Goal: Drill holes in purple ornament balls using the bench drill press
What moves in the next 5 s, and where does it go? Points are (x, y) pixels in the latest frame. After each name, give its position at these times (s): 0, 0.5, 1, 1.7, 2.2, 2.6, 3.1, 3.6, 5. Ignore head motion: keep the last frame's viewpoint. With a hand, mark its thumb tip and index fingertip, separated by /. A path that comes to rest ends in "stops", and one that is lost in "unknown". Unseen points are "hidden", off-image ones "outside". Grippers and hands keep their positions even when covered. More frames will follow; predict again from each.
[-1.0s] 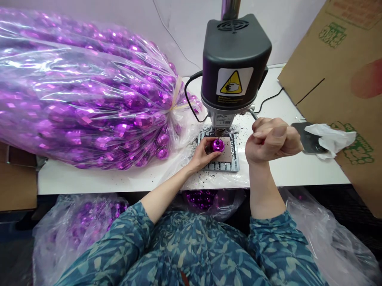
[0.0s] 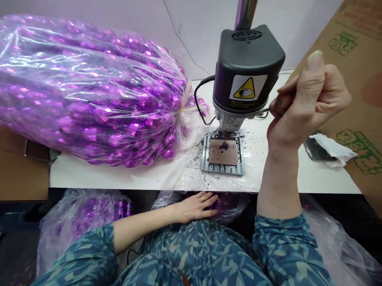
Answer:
purple faceted ornament ball: hidden hidden hidden (209, 147) (220, 146) (223, 149) (223, 149) (224, 149) hidden
drill press feed lever with red knob: (270, 109) (272, 106) (272, 106) (270, 114) (272, 113) (272, 114) (266, 120) (264, 124) (270, 106)
left hand: (208, 216)/(223, 216) (204, 115)/(205, 113) unknown
right hand: (324, 55)/(279, 95) (321, 61)/(280, 98) (325, 58)/(279, 99) (320, 65)/(277, 101) (319, 70)/(277, 103) (317, 73)/(279, 108) (301, 116)/(273, 135) (283, 135)/(267, 140) (323, 50)/(280, 91)

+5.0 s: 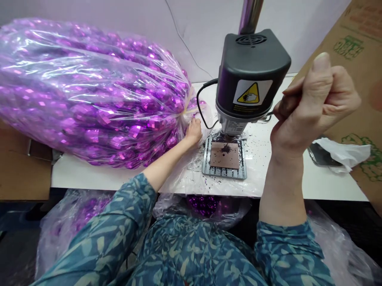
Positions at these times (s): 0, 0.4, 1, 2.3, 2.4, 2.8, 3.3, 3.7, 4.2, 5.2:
purple faceted ornament ball: hidden hidden hidden (217, 147) (219, 146) (223, 148) (226, 152) (226, 153) (226, 152) (223, 175)
drill press feed lever with red knob: (275, 111) (276, 113) (278, 113) (275, 116) (276, 116) (275, 116) (273, 120) (269, 125) (267, 127) (273, 114)
right hand: (331, 56)/(284, 96) (328, 59)/(283, 99) (327, 59)/(284, 100) (331, 68)/(284, 102) (331, 68)/(285, 102) (327, 70)/(285, 102) (325, 84)/(280, 117) (313, 124)/(279, 141) (294, 140)/(277, 147) (331, 44)/(285, 95)

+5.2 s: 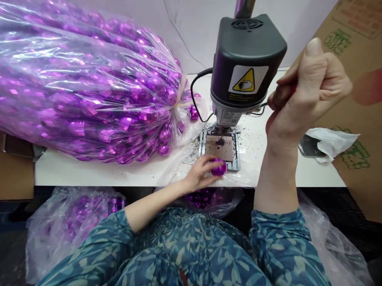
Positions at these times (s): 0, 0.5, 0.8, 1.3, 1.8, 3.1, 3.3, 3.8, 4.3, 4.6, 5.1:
purple faceted ornament ball: (193, 113) (193, 113) (193, 110) (195, 133) (215, 140) (222, 144) (221, 144) (221, 145) (218, 185) (209, 201) hidden
drill press feed lever with red knob: (269, 103) (269, 103) (270, 102) (271, 105) (270, 105) (264, 115) (263, 118) (259, 121) (268, 107) stops
left hand: (222, 179)/(223, 164) (197, 152)/(205, 149) (201, 113)/(198, 111) (200, 139)/(191, 127) (216, 142)/(211, 133) (224, 153)/(218, 139) (224, 153)/(218, 139) (224, 153)/(218, 139) (216, 193)/(222, 182) (205, 199)/(213, 196) unknown
right hand: (329, 27)/(280, 84) (321, 48)/(278, 90) (321, 49)/(278, 91) (323, 53)/(277, 92) (326, 54)/(280, 94) (307, 108)/(275, 132) (295, 121)/(270, 136) (282, 133)/(263, 143) (321, 58)/(277, 94) (320, 58)/(278, 96) (320, 61)/(276, 98)

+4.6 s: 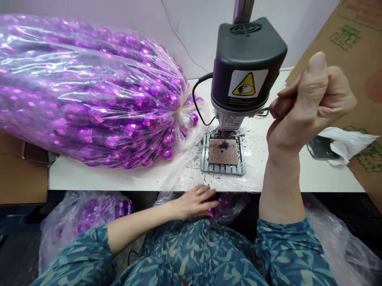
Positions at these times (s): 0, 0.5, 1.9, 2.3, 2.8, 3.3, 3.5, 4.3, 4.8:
purple faceted ornament ball: (193, 120) hidden (219, 147) (226, 150) (225, 148) (224, 148) (224, 148) (212, 206) hidden
drill press feed lever with red knob: (270, 108) (273, 108) (272, 112) (272, 112) (267, 117) (265, 120) (265, 121) (270, 106) (272, 105)
right hand: (324, 58)/(280, 98) (324, 60)/(279, 100) (320, 70)/(280, 108) (322, 68)/(281, 109) (312, 108)/(271, 132) (294, 133)/(266, 139) (287, 138)/(265, 142) (331, 40)/(282, 86) (332, 39)/(281, 87)

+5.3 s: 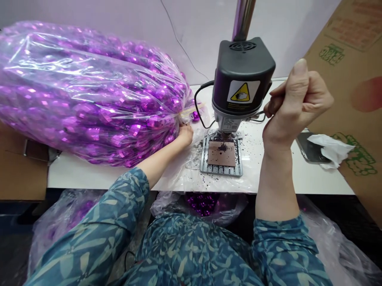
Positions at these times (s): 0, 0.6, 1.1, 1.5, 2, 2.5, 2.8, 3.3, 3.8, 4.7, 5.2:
purple faceted ornament ball: hidden (198, 144) (212, 148) (218, 149) (222, 150) (222, 151) (222, 151) (222, 150) (215, 196) hidden hidden
purple faceted ornament ball: (195, 116) (195, 116) (195, 116) (195, 116) (195, 116) (195, 116) (195, 116) (195, 116) (195, 116) (198, 122) (199, 125)
drill press feed lever with red knob: (266, 111) (265, 113) (265, 115) (266, 115) (264, 116) (261, 121) (258, 124) (260, 123) (263, 112) (267, 104) (265, 108)
right hand: (307, 62)/(272, 97) (311, 67)/(273, 102) (308, 73)/(274, 105) (305, 76)/(274, 106) (301, 84)/(274, 111) (295, 109)/(269, 131) (281, 130)/(266, 143) (284, 122)/(265, 137) (301, 64)/(274, 94) (302, 66)/(271, 99) unknown

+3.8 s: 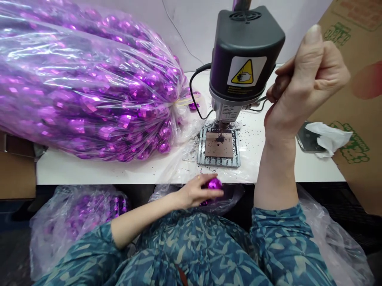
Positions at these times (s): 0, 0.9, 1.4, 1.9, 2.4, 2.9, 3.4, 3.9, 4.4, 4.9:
purple faceted ornament ball: (193, 106) (195, 112) (196, 115) (194, 124) (193, 137) (176, 188) (173, 178) (184, 148) hidden hidden
drill press feed lever with red knob: (268, 97) (272, 93) (268, 93) (264, 93) (261, 93) (263, 91) (266, 90) (274, 94) (303, 73) (337, 53)

